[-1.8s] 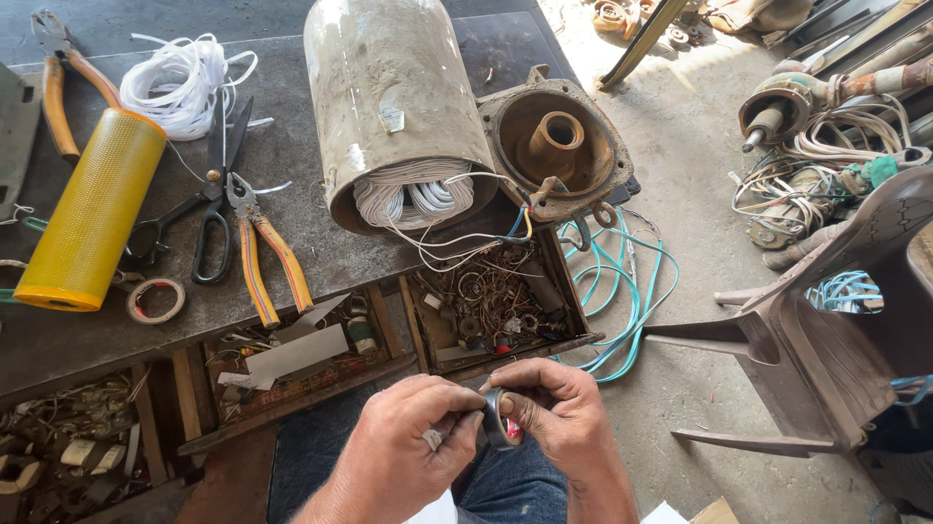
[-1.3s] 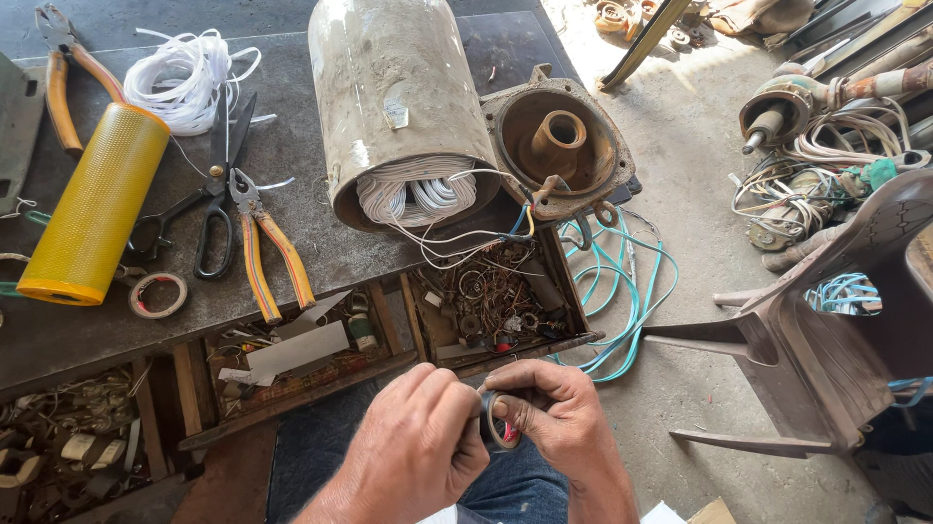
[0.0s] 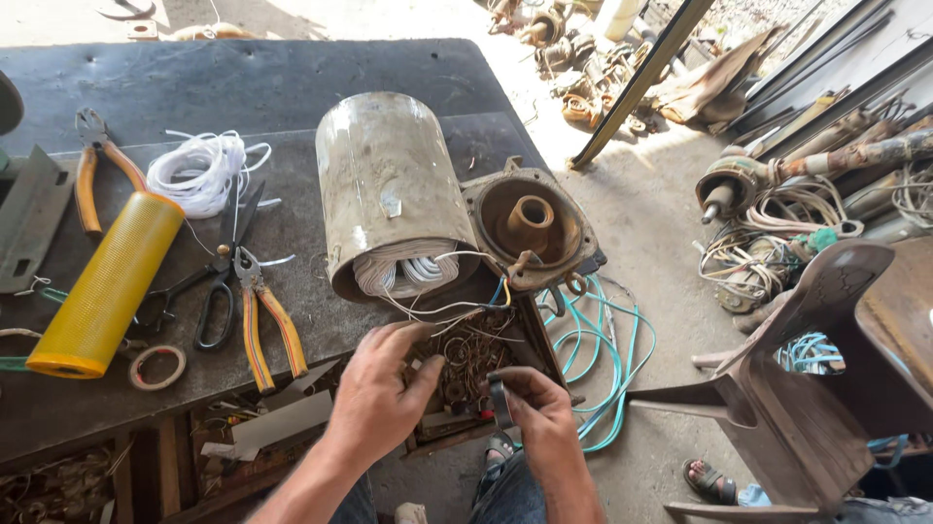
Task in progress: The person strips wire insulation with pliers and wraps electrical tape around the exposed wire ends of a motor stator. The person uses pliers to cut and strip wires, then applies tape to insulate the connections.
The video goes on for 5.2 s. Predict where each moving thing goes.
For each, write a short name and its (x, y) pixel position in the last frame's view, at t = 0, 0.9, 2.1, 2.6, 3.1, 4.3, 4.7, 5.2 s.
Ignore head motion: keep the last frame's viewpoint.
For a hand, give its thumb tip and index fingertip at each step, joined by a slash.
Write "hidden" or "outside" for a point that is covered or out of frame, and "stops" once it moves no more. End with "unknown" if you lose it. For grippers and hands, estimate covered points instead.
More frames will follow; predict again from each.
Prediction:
black electrical tape roll: (501, 403) (480, 324) (456, 316) (461, 341) (471, 332) (458, 312) (474, 345) (467, 318)
white stator lead wires: (440, 311) (440, 309) (416, 313) (432, 312) (437, 310) (434, 314) (439, 314) (444, 311)
left hand: (434, 363)/(425, 333) (453, 321)/(449, 301) (439, 340)/(444, 323) (447, 327)/(441, 331) (436, 338)/(447, 321) (452, 336)/(448, 329) (456, 332)/(458, 325) (450, 335)/(450, 330)
right hand: (503, 392)/(495, 377) (473, 317)/(470, 305) (464, 327)/(465, 310) (463, 335)/(460, 311) (471, 360)/(466, 332) (468, 322)/(466, 314) (478, 328)/(468, 326) (474, 330)/(464, 318)

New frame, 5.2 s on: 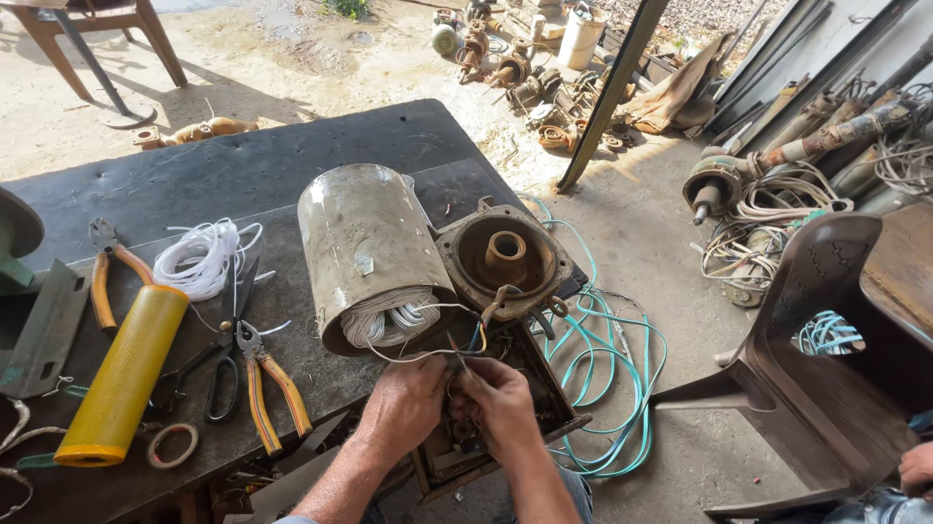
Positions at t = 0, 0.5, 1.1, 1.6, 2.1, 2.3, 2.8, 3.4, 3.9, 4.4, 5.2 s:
black electrical tape roll: (456, 357) (470, 380) (458, 375) (472, 377) (463, 364) (456, 382) (478, 380) (469, 371) (455, 358) (451, 349) (484, 378)
right hand: (463, 367)/(455, 357) (469, 363)/(456, 355) (469, 367)/(463, 358) (471, 360)/(459, 358) (483, 363)/(464, 360) (450, 344)/(459, 343) (472, 361)/(459, 363) (493, 371)/(468, 354) (466, 353)/(461, 350) (464, 360)/(460, 343) (459, 398)/(472, 370)

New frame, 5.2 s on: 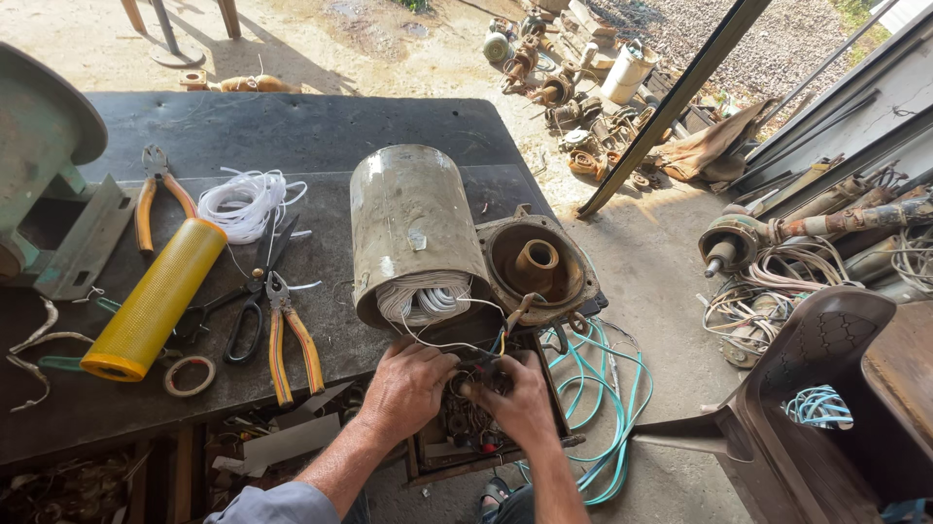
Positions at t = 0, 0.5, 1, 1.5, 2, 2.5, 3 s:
black electrical tape roll: (494, 378) (476, 350) (477, 340) (480, 364) (477, 363) (472, 371) (461, 379)
left hand: (450, 374)/(453, 361) (448, 372)/(453, 358) (447, 383)/(436, 353) (439, 378)/(444, 372) (456, 381)/(464, 370) (476, 372)/(488, 357) (469, 372)/(474, 383)
right hand: (466, 392)/(483, 368) (492, 365)/(479, 344) (491, 351)/(485, 329) (482, 358)/(473, 337) (479, 349)/(475, 340) (484, 365)/(477, 357) (499, 378)/(477, 359)

